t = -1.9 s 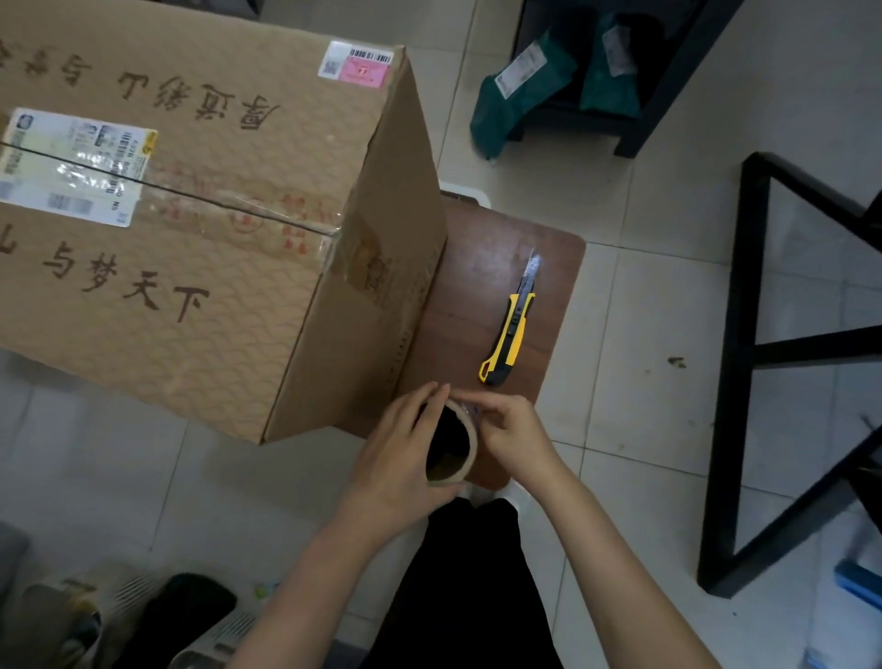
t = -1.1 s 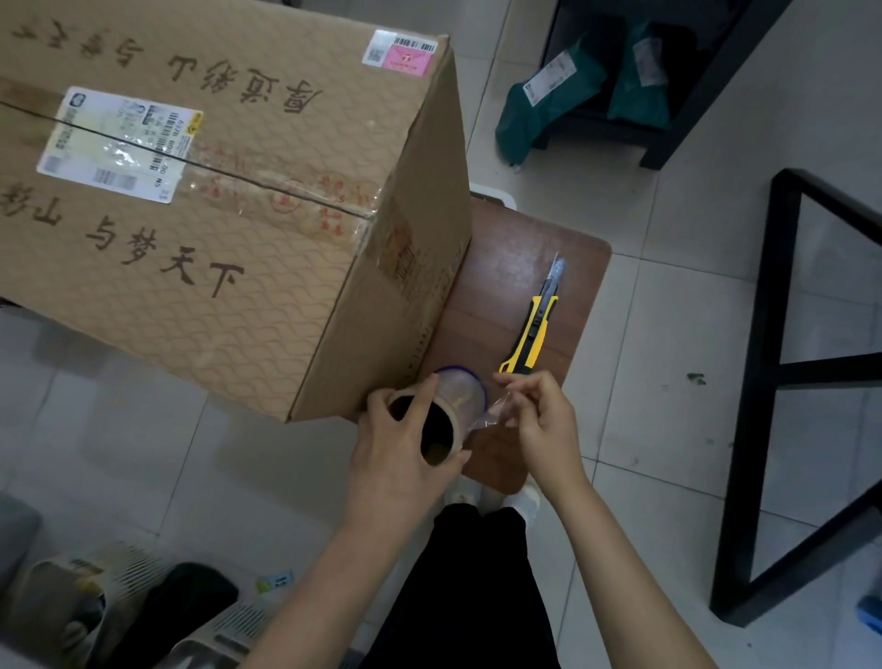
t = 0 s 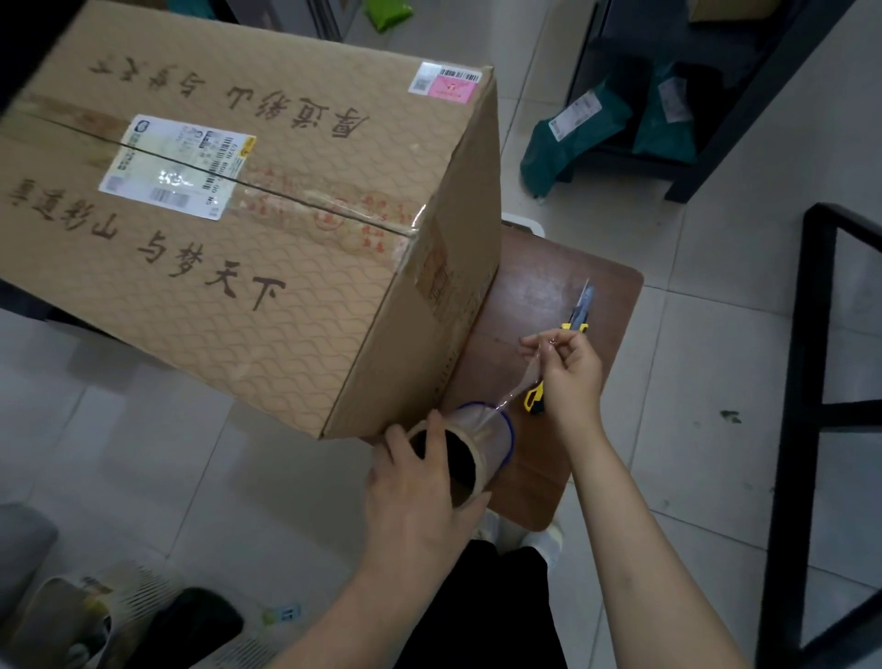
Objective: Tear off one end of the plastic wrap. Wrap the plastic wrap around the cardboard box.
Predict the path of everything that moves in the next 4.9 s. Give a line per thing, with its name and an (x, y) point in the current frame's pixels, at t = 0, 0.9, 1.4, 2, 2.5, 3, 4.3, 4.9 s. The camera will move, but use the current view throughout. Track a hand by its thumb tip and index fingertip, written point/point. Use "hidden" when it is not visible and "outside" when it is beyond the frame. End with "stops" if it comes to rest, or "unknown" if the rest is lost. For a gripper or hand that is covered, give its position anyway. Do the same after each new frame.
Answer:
roll of clear plastic wrap with blue rim: (464, 448) (466, 434) (470, 429) (464, 434) (461, 450) (435, 461) (440, 455) (423, 476)
left hand: (487, 527)/(431, 438) (493, 537)/(454, 449) (443, 458)/(435, 434) (451, 472)/(442, 436) (471, 561)/(429, 447) (473, 535)/(406, 443) (447, 517)/(411, 445) (419, 522)/(427, 508)
right hand: (544, 345)/(536, 341) (503, 305)/(502, 297) (487, 302)/(492, 283) (474, 313)/(476, 305) (473, 311)/(479, 291) (456, 299)/(486, 290) (510, 389)/(506, 363) (486, 489)/(475, 475)

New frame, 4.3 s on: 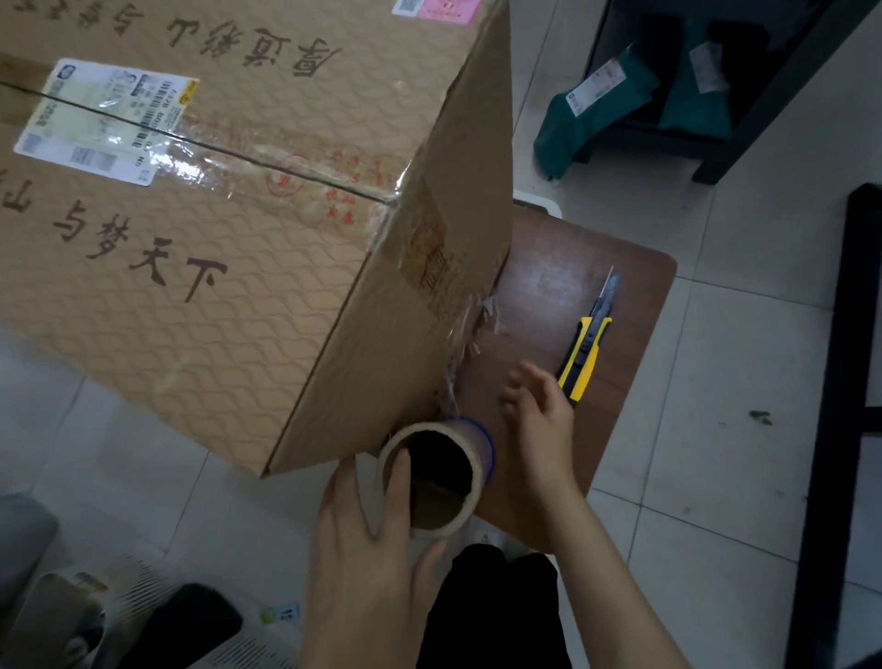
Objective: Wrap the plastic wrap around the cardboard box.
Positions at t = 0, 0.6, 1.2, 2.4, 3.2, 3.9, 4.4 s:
roll of clear plastic wrap with blue rim: (437, 473) (419, 492) (373, 518) (234, 496) (140, 459) (64, 393) (33, 375)
left hand: (443, 547)/(402, 462) (409, 557)/(421, 536) (344, 552)/(349, 487) (196, 468)/(228, 435) (95, 421)/(147, 386) (32, 353)/(73, 332) outside/(57, 323)
right hand: (520, 392)/(516, 362) (491, 505)/(479, 488) (452, 538)/(452, 507) (275, 525)/(310, 507) (149, 496)/(206, 512) (72, 429)/(109, 459) (33, 417)/(76, 450)

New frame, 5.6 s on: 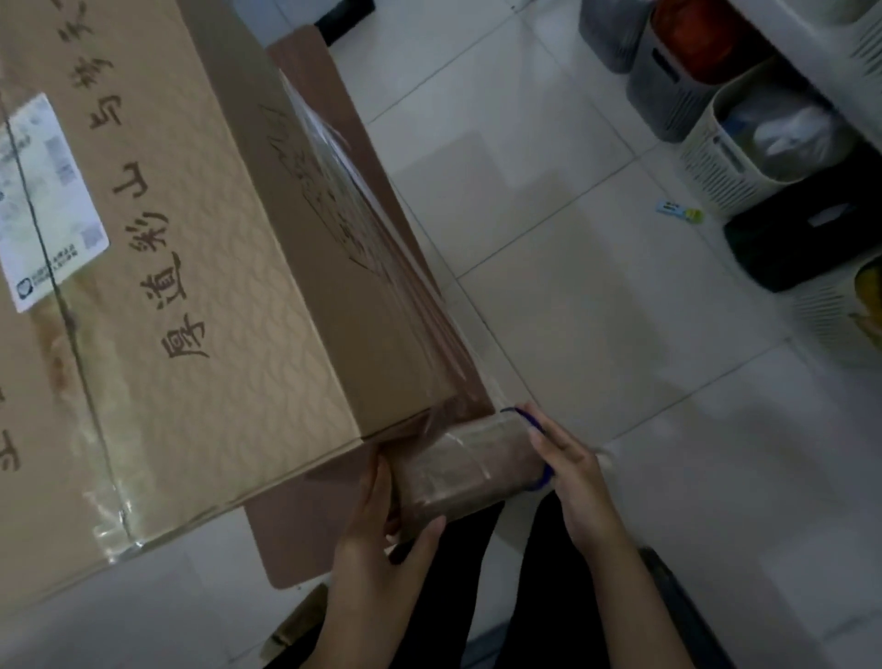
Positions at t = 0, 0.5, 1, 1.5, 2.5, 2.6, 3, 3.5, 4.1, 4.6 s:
roll of clear plastic wrap with blue rim: (466, 466) (431, 510) (359, 586) (298, 615) (228, 639) (221, 647) (170, 638) (67, 573) (50, 500) (52, 419)
left hand: (437, 524)/(380, 442) (387, 550)/(359, 477) (312, 585)/(301, 514) (242, 629)/(256, 540) outside/(182, 605) outside/(158, 611) (110, 611)/(143, 553) (23, 541)/(77, 488) (20, 463)/(76, 437) outside/(76, 378)
right hand: (526, 431)/(516, 410) (494, 500)/(498, 467) (412, 609)/(447, 542) (362, 625)/(376, 595) outside/(329, 634) outside/(329, 640) outside/(263, 648) (63, 644)/(163, 593) (36, 569)/(138, 527) (65, 468)/(109, 465)

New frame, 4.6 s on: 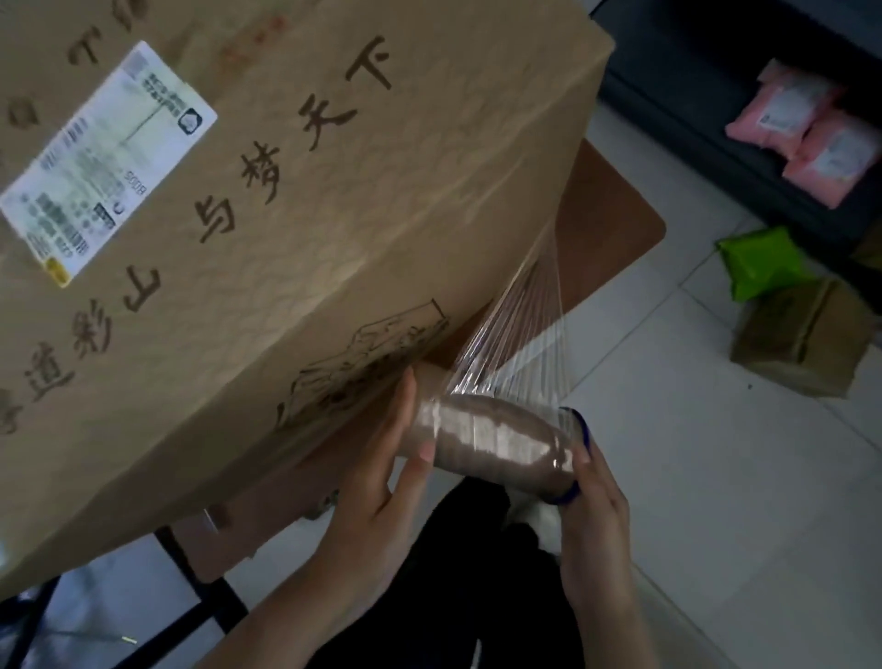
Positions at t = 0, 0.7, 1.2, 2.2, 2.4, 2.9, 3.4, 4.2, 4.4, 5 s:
roll of clear plastic wrap with blue rim: (492, 439) (366, 582) (250, 618) (97, 566) (80, 554) (17, 512) outside outside outside outside
left hand: (431, 437)/(413, 368) (276, 596)/(298, 513) (152, 654)/(189, 564) (8, 570)/(57, 503) outside/(42, 492) outside/(17, 449) outside outside outside outside/(6, 181)
right hand: (572, 448)/(562, 413) (448, 598)/(457, 551) (325, 643)/(351, 601) (151, 614)/(205, 564) (134, 598)/(182, 573) (46, 566)/(102, 573) outside/(46, 495) outside/(38, 388) outside/(37, 354) (19, 229)/(52, 255)

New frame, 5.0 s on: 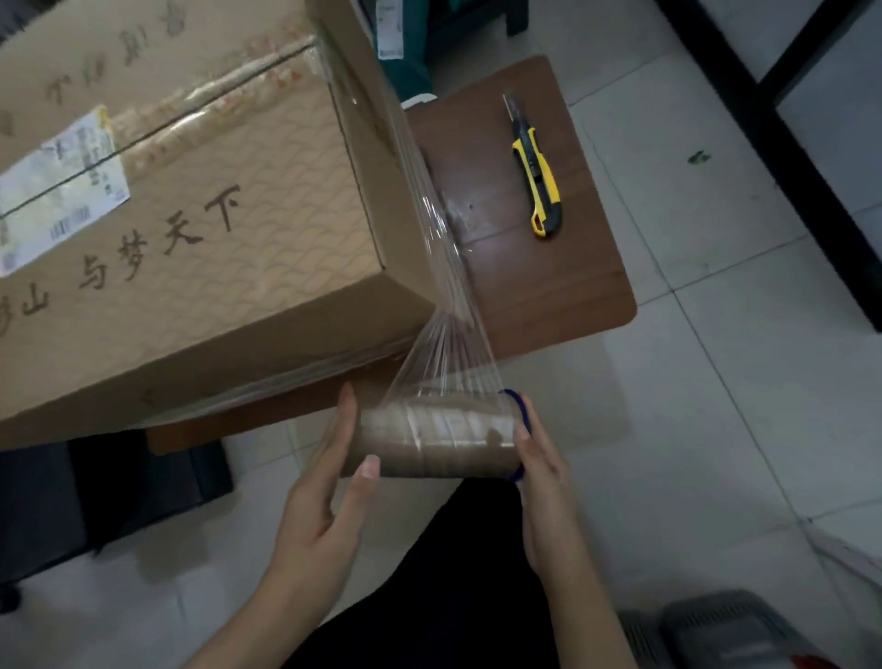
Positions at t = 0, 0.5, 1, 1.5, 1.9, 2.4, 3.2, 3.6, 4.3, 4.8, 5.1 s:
roll of clear plastic wrap with blue rim: (436, 436) (386, 480) (288, 487) (212, 520) (143, 534) (79, 546) outside outside outside outside outside
left hand: (374, 456)/(352, 385) (316, 500)/(313, 424) (195, 496)/(245, 410) (128, 517)/(186, 443) (44, 537)/(122, 459) outside/(35, 502) outside outside outside outside outside
right hand: (505, 423)/(504, 390) (451, 492)/(474, 444) (341, 527)/(392, 473) (250, 579)/(318, 512) (171, 600)/(261, 531) (134, 590)/(196, 543) (55, 558)/(113, 507) (90, 444)/(97, 421) (32, 398)/(83, 376) (26, 318)/(61, 311) (21, 291)/(9, 277)

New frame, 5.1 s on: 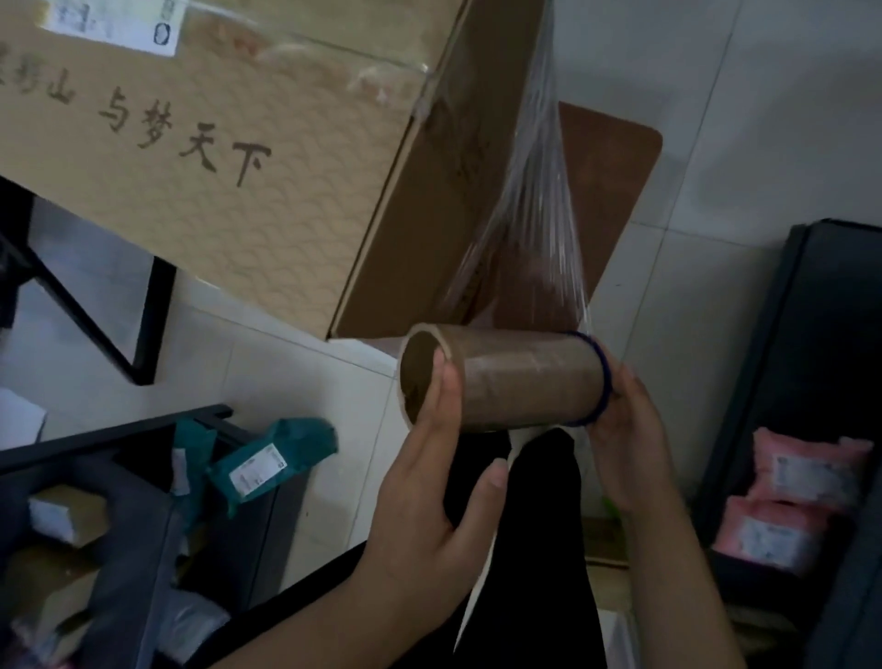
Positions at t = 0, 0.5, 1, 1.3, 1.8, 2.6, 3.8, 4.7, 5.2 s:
roll of clear plastic wrap with blue rim: (504, 378) (341, 431) (270, 427) (240, 367) (178, 338) (1, 235) outside outside outside
left hand: (508, 447)/(455, 349) (272, 491)/(276, 390) (171, 472)/(205, 374) (152, 394)/(197, 322) (67, 348)/(131, 296) outside outside outside outside
right hand: (611, 363)/(576, 351) (449, 436)/(433, 410) (371, 445)/(369, 417) (331, 412)/(331, 383) (261, 393)/(273, 366) (98, 303)/(116, 279) outside/(73, 177) outside/(114, 14) outside

